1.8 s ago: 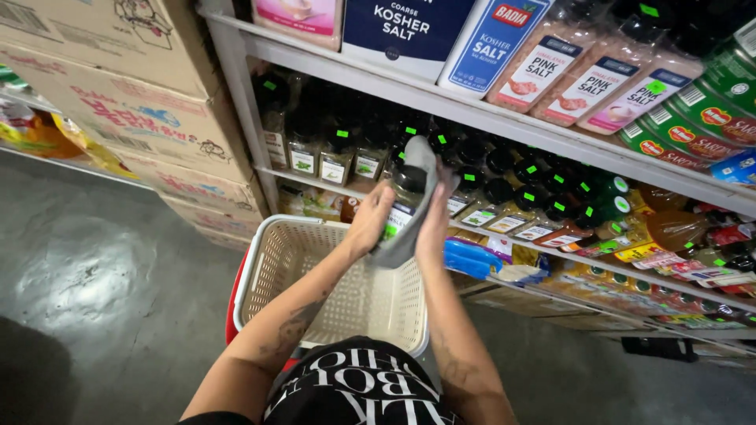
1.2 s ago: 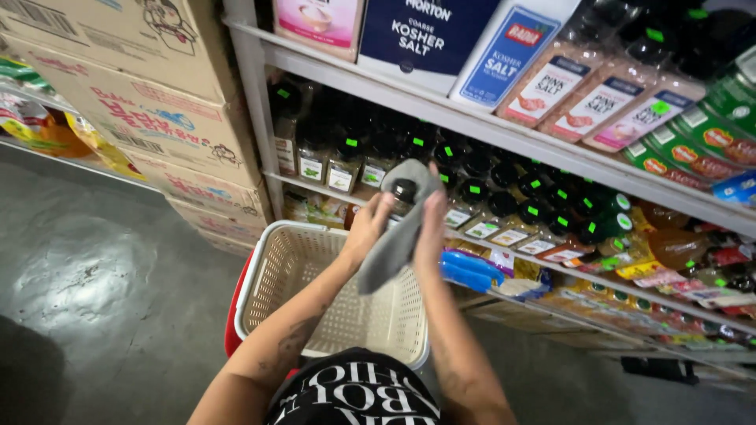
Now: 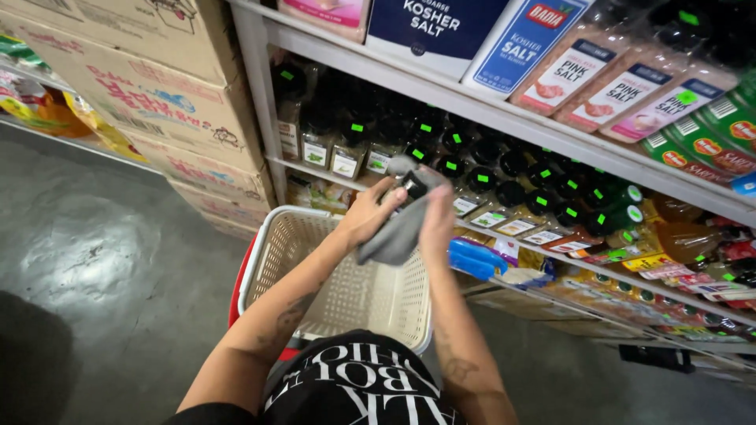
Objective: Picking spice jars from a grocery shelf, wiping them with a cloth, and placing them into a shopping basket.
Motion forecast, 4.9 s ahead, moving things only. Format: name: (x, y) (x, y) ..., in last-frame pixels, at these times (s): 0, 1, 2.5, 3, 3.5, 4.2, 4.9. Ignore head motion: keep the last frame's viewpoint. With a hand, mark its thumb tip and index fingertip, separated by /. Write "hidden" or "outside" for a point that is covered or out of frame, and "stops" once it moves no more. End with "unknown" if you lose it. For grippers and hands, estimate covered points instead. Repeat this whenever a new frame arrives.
gray cloth: (399, 227) (367, 242) (368, 251) (366, 249) (367, 249) (388, 236) (413, 241)
green herb jar with black lid: (404, 194) (367, 191) (373, 161) stops
brown spice jar with black lid: hidden (412, 171) (412, 171) (412, 171) (412, 171) (406, 168) (411, 211)
left hand: (403, 194)/(400, 187) (354, 209)/(356, 177) (357, 208)/(361, 186) (358, 205)/(360, 181) (357, 204)/(360, 180) (388, 201)/(389, 164) (400, 230)/(402, 201)
right hand: (442, 191)/(441, 180) (378, 208)/(391, 184) (374, 217)/(385, 189) (371, 214)/(387, 186) (372, 214)/(388, 185) (400, 185)/(420, 157) (408, 228)/(437, 202)

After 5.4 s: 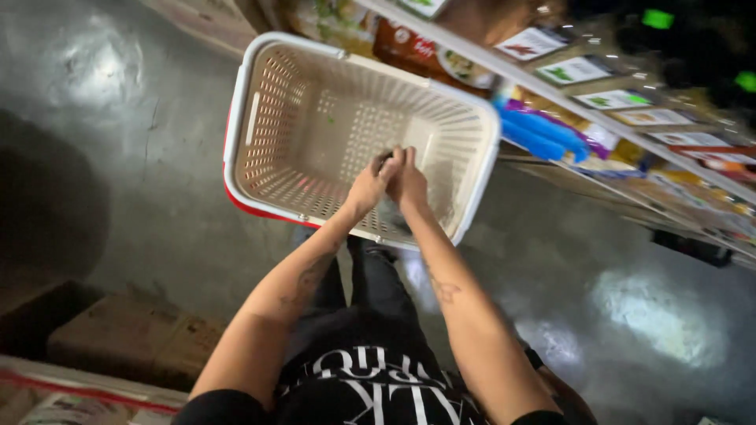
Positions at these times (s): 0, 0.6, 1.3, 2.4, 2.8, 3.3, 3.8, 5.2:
gray cloth: (393, 215) (438, 151) outside (382, 189) (383, 184) outside outside (382, 193)
brown spice jar with black lid: (384, 165) (334, 162) (307, 146) stops
brown spice jar with black lid: hidden hidden outside (372, 165) (336, 142) stops
star anise jar with black lid: hidden hidden hidden hidden hidden outside outside (369, 156)
left hand: (393, 166)/(386, 156) (359, 159)/(356, 173) outside (364, 152)/(381, 165) (384, 163)/(383, 144) outside outside (376, 168)/(378, 176)
right hand: (387, 166)/(394, 152) (366, 179)/(364, 173) outside (381, 169)/(381, 147) (378, 155)/(381, 147) outside outside (376, 161)/(375, 160)

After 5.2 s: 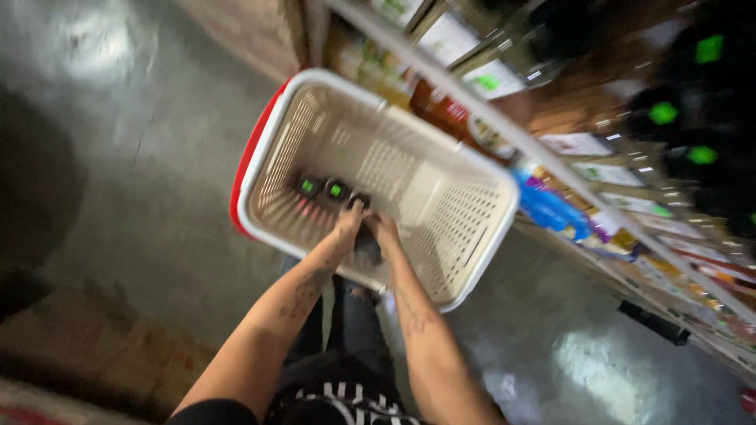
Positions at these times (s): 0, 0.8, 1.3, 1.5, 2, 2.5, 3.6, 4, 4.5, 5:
gray cloth: (367, 246) (658, 86) (645, 6) outside hidden hidden (627, 232) (543, 228) (558, 207) (564, 232)
cinnamon stick jar with black lid: hidden hidden hidden hidden (717, 14) (523, 272) (511, 235) (526, 186) (512, 166) (527, 204)
left hand: (364, 218)/(364, 226) (638, 7)/outside outside outside (692, 18)/outside (497, 294)/(518, 219) (500, 156)/(495, 129) (538, 183)/(504, 108) (518, 123)/(473, 95) (534, 144)/(546, 145)
right hand: (366, 214)/(365, 212) (714, 29)/outside outside outside outside (519, 314)/(580, 259) (587, 253)/(644, 194) (548, 242)/(558, 196) (539, 231)/(596, 174) (540, 251)/(610, 194)

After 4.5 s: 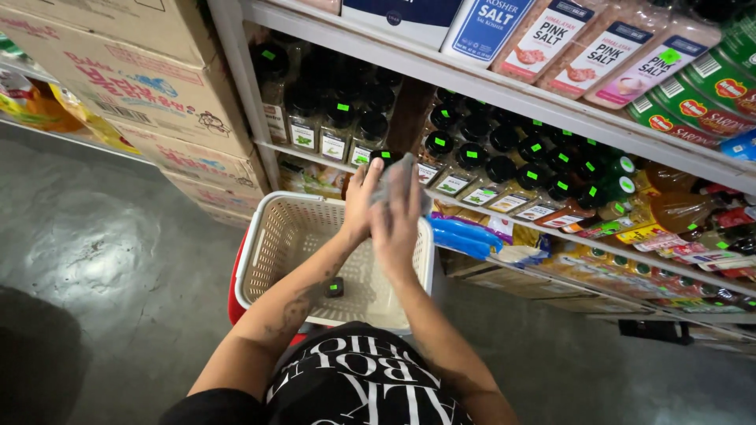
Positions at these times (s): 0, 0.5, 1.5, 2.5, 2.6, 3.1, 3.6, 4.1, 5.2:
gray cloth: (399, 187) (401, 193) (392, 191) (396, 184) (412, 172) (416, 201) (386, 181) (388, 178) (414, 177)
cinnamon stick jar with black lid: (383, 183) (386, 190) (383, 187) (375, 203) (381, 199) (384, 214) (360, 196) (361, 204) (397, 177)
left hand: (377, 164)/(364, 166) (373, 162)/(393, 169) (373, 165)/(374, 165) (384, 182)/(378, 173) (373, 169)/(380, 173) (387, 188)/(383, 174) (353, 166)/(360, 159) (352, 165)/(366, 170) (393, 153)/(394, 155)
right hand: (390, 196)/(414, 170) (389, 201)/(416, 173) (384, 197)/(395, 167) (398, 184)/(409, 162) (390, 188)/(408, 160) (420, 191)/(424, 167) (386, 189)/(387, 172) (400, 181)/(392, 178) (401, 198)/(421, 165)

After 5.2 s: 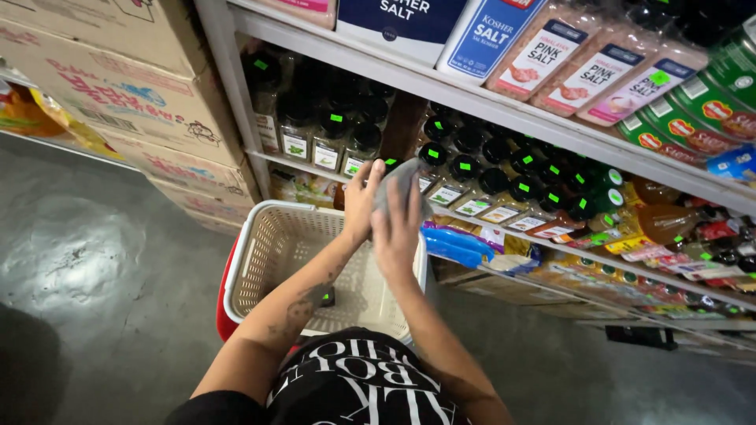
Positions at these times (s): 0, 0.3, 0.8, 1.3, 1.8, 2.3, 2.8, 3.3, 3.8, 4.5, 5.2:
gray cloth: (402, 189) (407, 232) (421, 188) (404, 200) (417, 190) (418, 233) (410, 238) (411, 216) (409, 201) (390, 201) (391, 205)
cinnamon stick jar with black lid: (385, 189) (393, 199) (392, 202) (378, 210) (387, 206) (403, 196) (400, 215) (395, 200) (395, 183) (398, 152) (401, 142)
left hand: (380, 165)/(382, 166) (378, 160)/(394, 153) (378, 186)/(381, 188) (353, 174)/(372, 179) (397, 190)/(385, 177) (391, 171)/(392, 161) (382, 234)/(386, 188) (375, 209)/(384, 173) (378, 196)/(372, 173) (378, 211)/(383, 179) (392, 183)/(382, 167)
right hand: (389, 210)/(408, 176) (411, 218)/(405, 197) (442, 198)/(427, 179) (414, 204)/(404, 186) (427, 191)/(429, 171) (421, 220)/(413, 206) (392, 240)/(405, 216) (395, 223)/(415, 194) (395, 201)/(416, 182) (382, 206)/(398, 173) (384, 204)/(402, 167)

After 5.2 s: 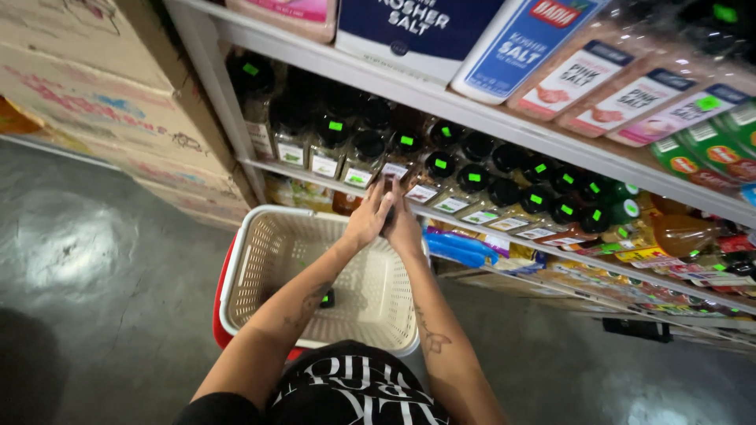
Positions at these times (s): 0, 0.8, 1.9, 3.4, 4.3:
gray cloth: (389, 217) (327, 317) (378, 266) (407, 233) (414, 218)
star anise jar with black lid: (326, 299) (324, 321) (361, 287) (381, 207) (385, 206)
cinnamon stick jar with black lid: (400, 155) (380, 156) stops
left hand: (390, 196)/(380, 177) (320, 318)/(315, 329) (364, 306)/(353, 271) (364, 163)/(380, 171) (374, 172)/(378, 154)
right hand: (381, 215)/(400, 178) (324, 323)/(333, 302) (383, 242)/(378, 250) (412, 213)/(406, 195) (427, 199)/(413, 186)

